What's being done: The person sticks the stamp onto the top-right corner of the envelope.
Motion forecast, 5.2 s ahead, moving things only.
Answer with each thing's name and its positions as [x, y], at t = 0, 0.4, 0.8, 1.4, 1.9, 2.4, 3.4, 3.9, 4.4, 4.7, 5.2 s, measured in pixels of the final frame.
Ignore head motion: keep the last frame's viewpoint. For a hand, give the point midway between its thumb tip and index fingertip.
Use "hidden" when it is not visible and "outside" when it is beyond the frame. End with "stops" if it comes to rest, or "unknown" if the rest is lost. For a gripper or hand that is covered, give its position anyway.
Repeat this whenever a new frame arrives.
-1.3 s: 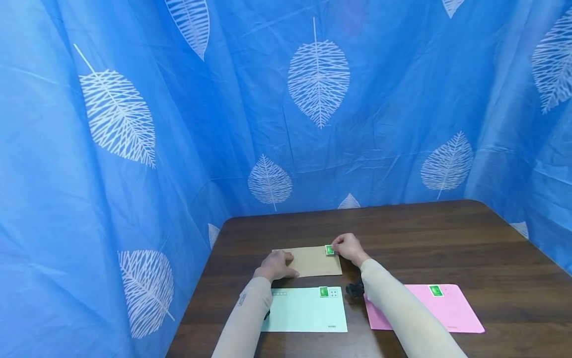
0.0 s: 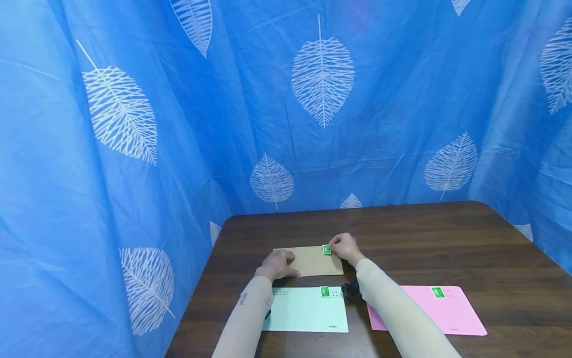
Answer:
right hand: [332, 248] [332, 248] [331, 249] [331, 250] [332, 250] [332, 250] [333, 246] [329, 258] stops

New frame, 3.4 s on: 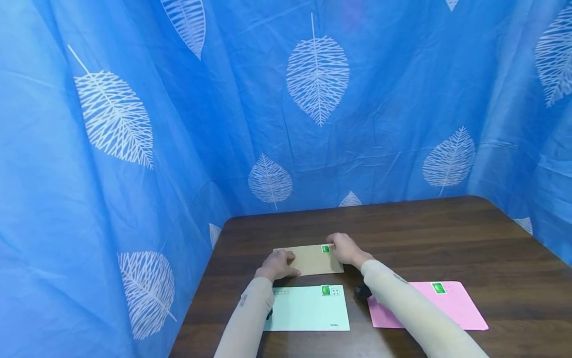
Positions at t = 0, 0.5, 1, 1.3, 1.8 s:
right hand: [332, 245] [329, 257] stops

